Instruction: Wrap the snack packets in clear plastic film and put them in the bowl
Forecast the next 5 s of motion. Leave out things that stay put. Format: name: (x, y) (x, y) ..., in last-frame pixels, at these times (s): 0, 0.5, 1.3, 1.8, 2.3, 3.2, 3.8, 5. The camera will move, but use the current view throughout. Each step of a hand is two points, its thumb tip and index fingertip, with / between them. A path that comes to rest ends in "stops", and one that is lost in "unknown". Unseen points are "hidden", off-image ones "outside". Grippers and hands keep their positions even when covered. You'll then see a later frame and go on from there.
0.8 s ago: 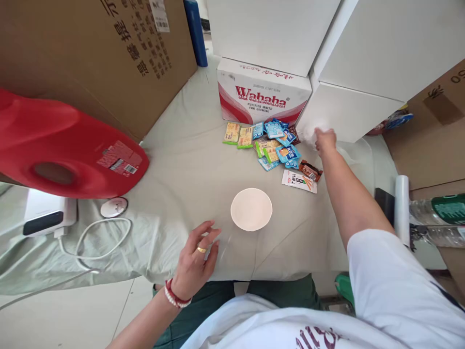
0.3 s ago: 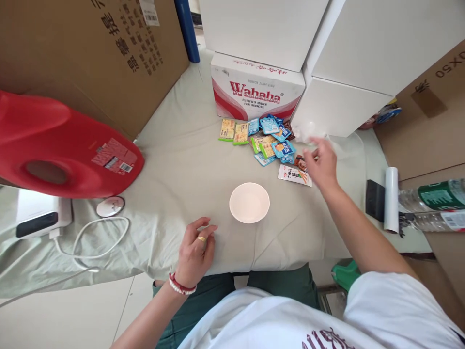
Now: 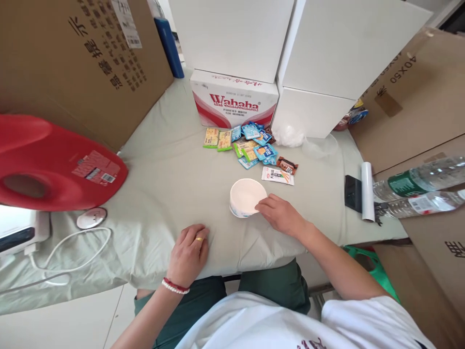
white paper bowl: (247, 198) (371, 138) (358, 109) stops
clear plastic film sheet: hidden hidden hidden (293, 138) (303, 140) (241, 208) (273, 198) (254, 227)
left hand: (204, 236)/(210, 231) (207, 234)/(212, 230) (206, 236)/(213, 230) (205, 238)/(212, 232) (204, 239)/(210, 237) (233, 221)/(227, 218) (222, 220)/(218, 220) (221, 222)/(217, 203)
right hand: (263, 211)/(256, 212) (370, 165)/(370, 164) (347, 147)/(342, 146) (292, 150)/(295, 139) (314, 140)/(319, 142) (254, 215)/(253, 213) (297, 194)/(296, 194) (280, 221)/(275, 221)

